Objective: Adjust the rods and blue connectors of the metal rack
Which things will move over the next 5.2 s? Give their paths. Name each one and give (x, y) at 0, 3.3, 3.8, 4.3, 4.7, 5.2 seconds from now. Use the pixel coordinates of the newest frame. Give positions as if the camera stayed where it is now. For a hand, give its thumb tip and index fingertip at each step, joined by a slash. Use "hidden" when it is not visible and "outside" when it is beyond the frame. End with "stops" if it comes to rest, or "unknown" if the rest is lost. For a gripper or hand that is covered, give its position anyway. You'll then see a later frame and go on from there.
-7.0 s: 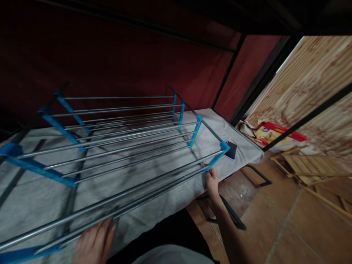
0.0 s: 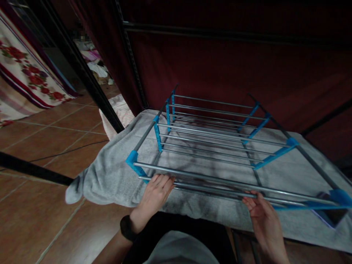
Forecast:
metal rack with blue connectors: (209, 148) (206, 140) (205, 143) (203, 146) (202, 147) (200, 147)
right hand: (258, 195)/(255, 195) (155, 187)/(154, 187) (157, 190)/(154, 185) (159, 185)/(148, 178) (157, 185)/(150, 182) (150, 184)/(147, 184)

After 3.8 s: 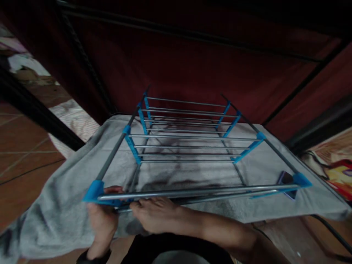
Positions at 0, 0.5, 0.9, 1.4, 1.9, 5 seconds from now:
metal rack with blue connectors: (188, 149) (187, 153) (186, 155) (184, 156) (187, 155) (177, 151)
silver metal rod: (201, 200) (202, 203) (202, 206) (201, 208) (203, 204) hidden
right hand: (138, 219)/(134, 212) (140, 212)/(125, 206) (138, 213)/(128, 211) (128, 214)/(124, 215) (126, 214)/(124, 210) (118, 207)/(116, 209)

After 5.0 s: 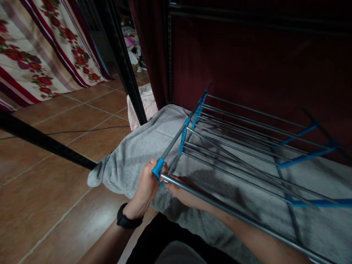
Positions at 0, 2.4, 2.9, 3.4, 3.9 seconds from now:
metal rack with blue connectors: (234, 160) (244, 165) (235, 161) (230, 160) (226, 155)
right hand: (165, 184)/(161, 184) (163, 186)/(164, 180) (192, 229)/(186, 216) (216, 240)/(209, 231) (211, 235)/(206, 230)

